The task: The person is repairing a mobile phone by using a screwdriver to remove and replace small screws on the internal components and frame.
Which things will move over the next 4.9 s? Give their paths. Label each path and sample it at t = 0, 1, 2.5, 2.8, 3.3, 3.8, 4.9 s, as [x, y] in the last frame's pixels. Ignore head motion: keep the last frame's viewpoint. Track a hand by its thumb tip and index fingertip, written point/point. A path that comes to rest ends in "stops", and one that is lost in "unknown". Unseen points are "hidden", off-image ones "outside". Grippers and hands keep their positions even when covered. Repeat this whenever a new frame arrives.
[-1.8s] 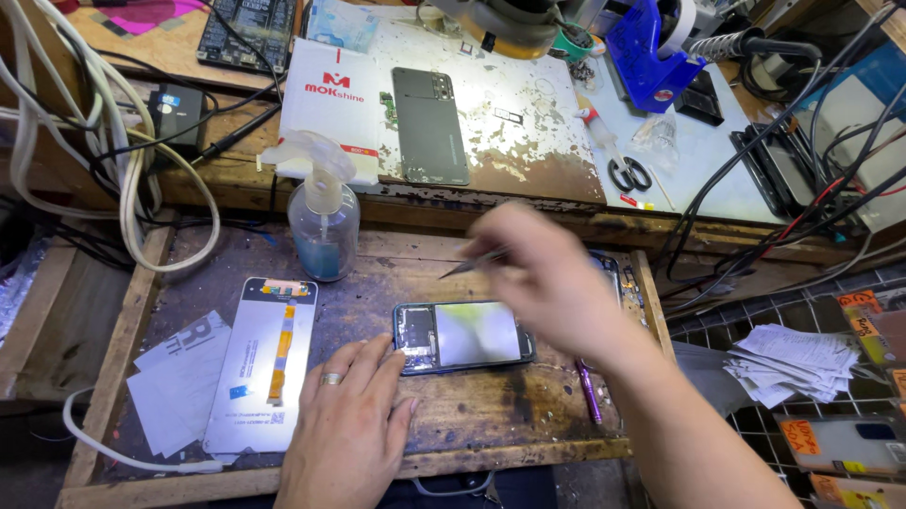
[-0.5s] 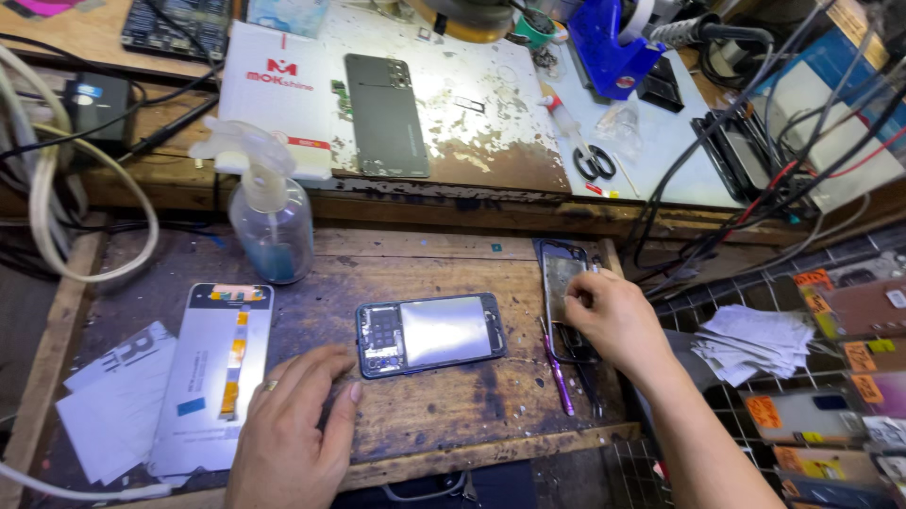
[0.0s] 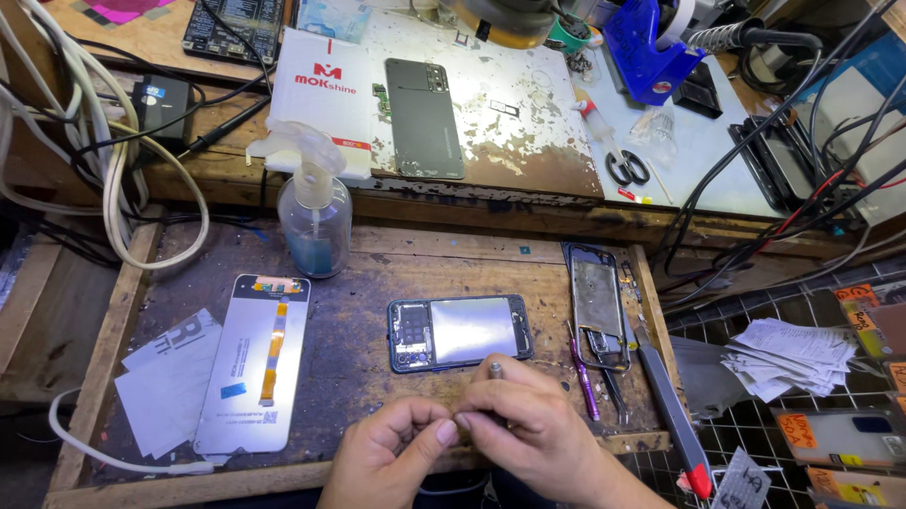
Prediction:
silver precision screwdriver: [495, 372] [498, 378] [433, 315] [432, 318] [420, 331] [437, 319] [444, 314]
left hand: [448, 426]/[457, 424] [426, 425]/[438, 420] [388, 372]/[398, 336] [387, 375]/[398, 337] [389, 366]/[388, 336] stops
right hand: [465, 423]/[460, 410] [501, 400]/[541, 310] [424, 333]/[431, 283] [423, 336]/[428, 289] [418, 345]/[414, 317] [436, 332]/[450, 291] [442, 326]/[461, 281]

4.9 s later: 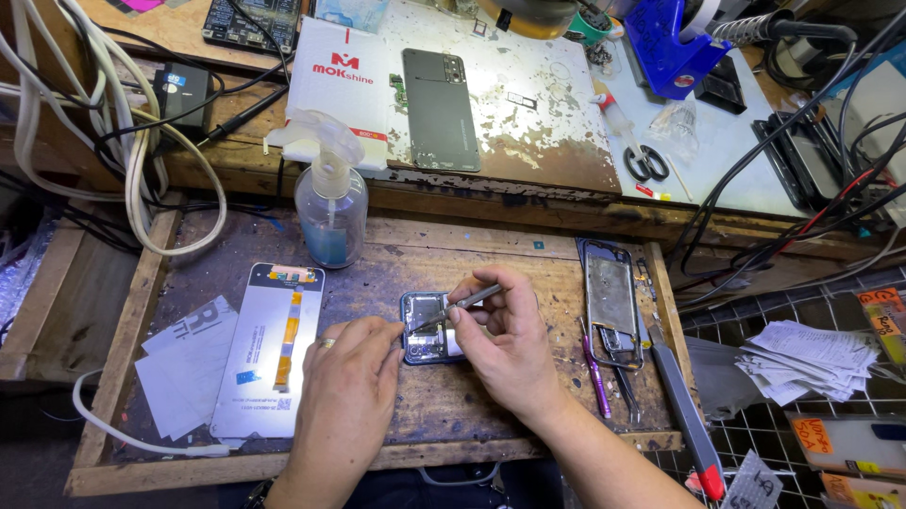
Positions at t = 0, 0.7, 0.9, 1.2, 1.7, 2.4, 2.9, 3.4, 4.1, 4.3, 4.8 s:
left hand: [401, 354]/[399, 328] [400, 354]/[399, 328] [400, 354]/[398, 328] [400, 354]/[400, 328] [402, 376]/[406, 328] [399, 380]/[404, 328] [394, 377]/[401, 330] [392, 378]/[400, 335] [405, 366]/[399, 337] stops
right hand: [455, 318]/[475, 272] [456, 315]/[473, 269] [456, 315]/[475, 270] [456, 317]/[474, 271] [454, 317]/[473, 273] [457, 321]/[478, 279] [457, 323]/[476, 282] [442, 334]/[454, 301] [435, 326]/[440, 306] stops

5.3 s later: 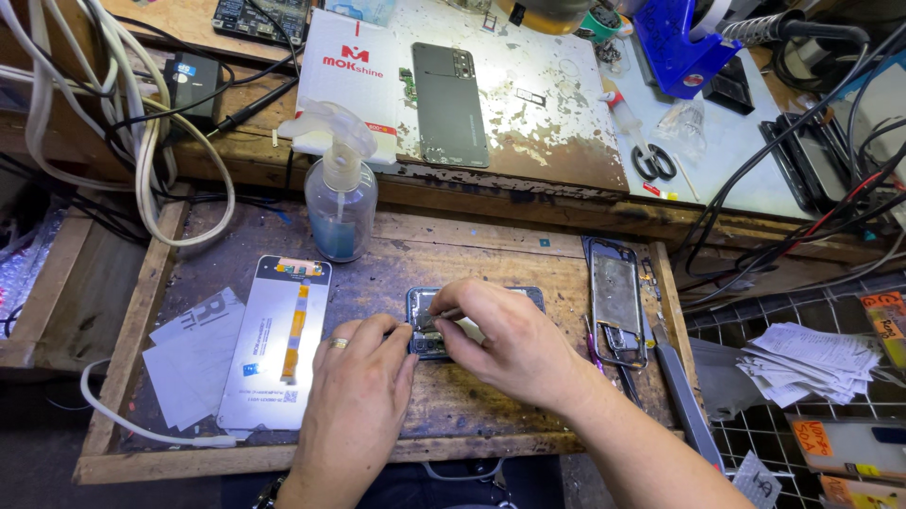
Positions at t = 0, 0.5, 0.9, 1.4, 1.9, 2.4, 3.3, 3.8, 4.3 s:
silver precision screwdriver: [447, 314] [448, 312] [449, 313] [428, 318] [427, 309] [421, 317] [425, 314] [663, 234] [642, 272]
left hand: [415, 362]/[406, 330] [414, 363]/[408, 331] [415, 362]/[408, 330] [414, 362]/[407, 330] [412, 363]/[405, 331] [413, 362]/[406, 331] [414, 361]/[406, 329] [431, 371]/[418, 318] [398, 364]/[387, 330]
right hand: [441, 330]/[440, 310] [442, 325]/[441, 305] [445, 326]/[445, 305] [432, 334]/[453, 325] [422, 322]/[445, 307] [423, 314]/[449, 309] [431, 321]/[446, 304] [659, 240]/[677, 219] [623, 292]/[623, 285]

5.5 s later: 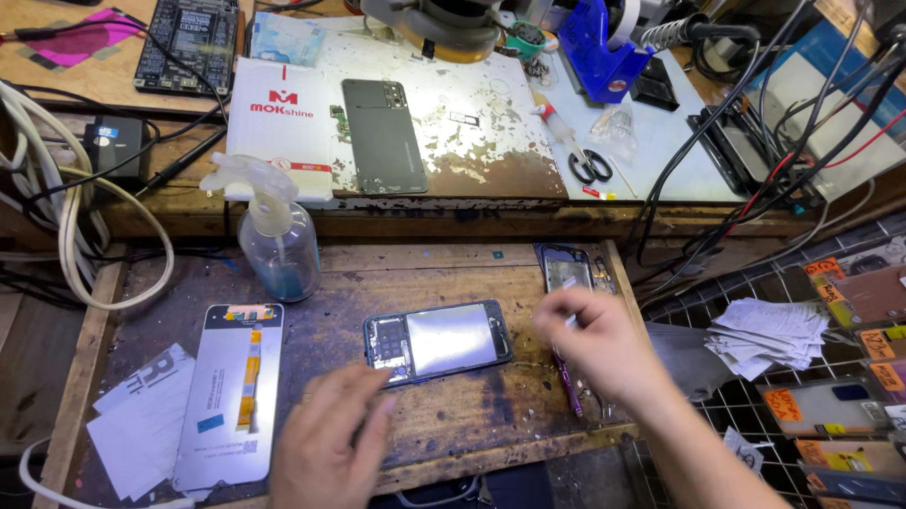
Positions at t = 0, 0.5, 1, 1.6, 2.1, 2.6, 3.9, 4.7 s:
silver precision screwdriver: [569, 320] [472, 465] [482, 385] [470, 403] [431, 373] [399, 362] stops
left hand: [392, 409]/[386, 376] [412, 453]/[410, 440] [397, 451]/[407, 444] [398, 453]/[407, 447] [383, 417]/[386, 406] [354, 426]/[376, 374] [353, 414]/[362, 386] [355, 413]/[362, 386]
right hand: [536, 328]/[533, 328] [430, 435]/[424, 442] [476, 403]/[510, 319] [461, 425]/[503, 338] [420, 401]/[441, 340] [389, 381]/[398, 334] [390, 384]/[399, 342] [392, 382]/[404, 339]

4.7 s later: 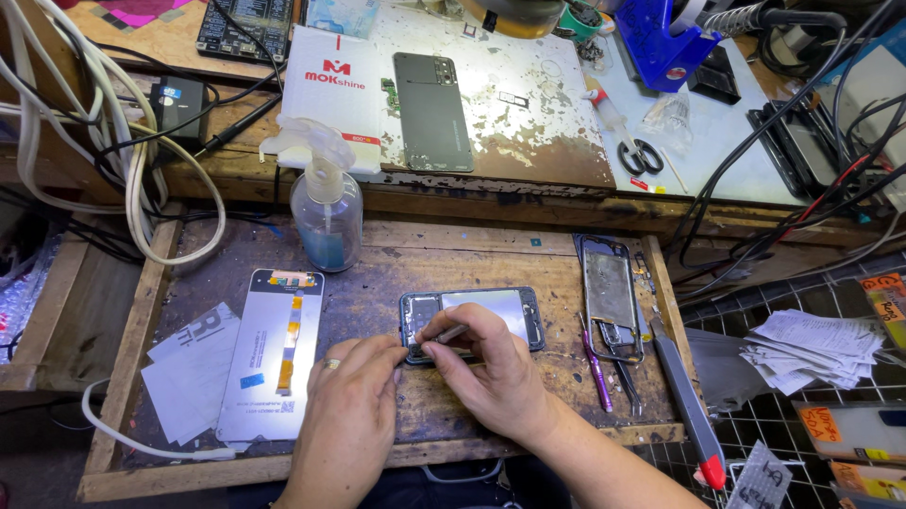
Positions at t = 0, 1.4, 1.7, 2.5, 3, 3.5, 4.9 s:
silver precision screwdriver: [444, 335] hidden hidden hidden [547, 264] [652, 272] [634, 282]
left hand: [391, 377]/[399, 353] [387, 383]/[401, 355] [387, 381]/[400, 356] [387, 382]/[399, 353] [422, 396]/[416, 346] [425, 395]/[409, 334] [412, 373]/[401, 306]
right hand: [430, 351]/[446, 310] [413, 360]/[419, 344] [420, 359]/[427, 344] [435, 353]/[429, 336] [546, 280]/[554, 246] [644, 285]/[676, 243] [619, 286]/[623, 278]

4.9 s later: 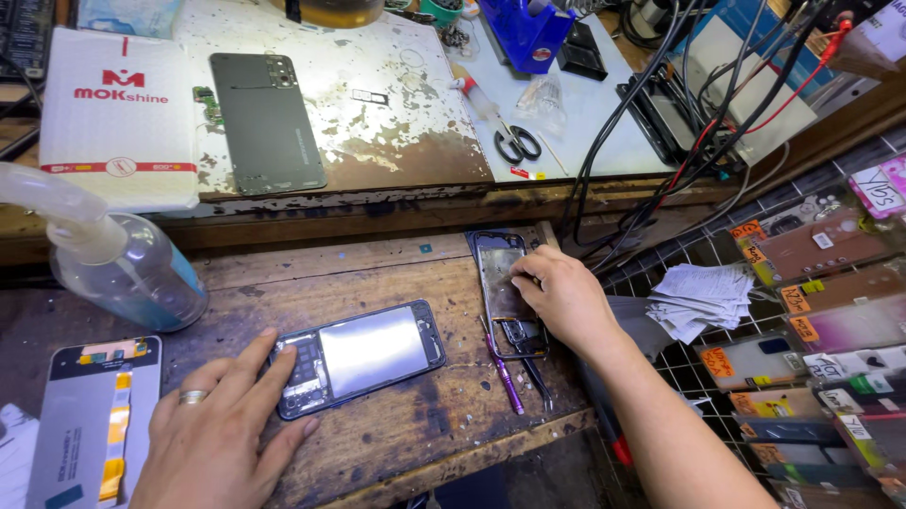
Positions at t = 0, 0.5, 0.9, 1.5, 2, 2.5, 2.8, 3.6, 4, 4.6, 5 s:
silver precision screwdriver: [529, 276] [487, 336] [431, 415] [477, 395] [452, 405] [479, 350] [456, 285] [441, 282] [429, 291] stops
left hand: [305, 424]/[281, 350] [277, 400]/[266, 367] [401, 451]/[397, 430] [396, 441]/[408, 437] [393, 439]/[404, 432] [403, 408]/[399, 405] [411, 322]/[412, 318] [407, 338]/[408, 299] [395, 379]/[379, 310] stops
right hand: [515, 283]/[518, 274] [499, 285]/[502, 277] [411, 426]/[412, 438] [529, 352]/[514, 335] [495, 369]/[483, 347] [470, 364]/[510, 286] [448, 297]/[474, 244] [431, 296]/[438, 271] [408, 277]/[444, 272] [420, 291]/[452, 278] [420, 288]/[441, 278]

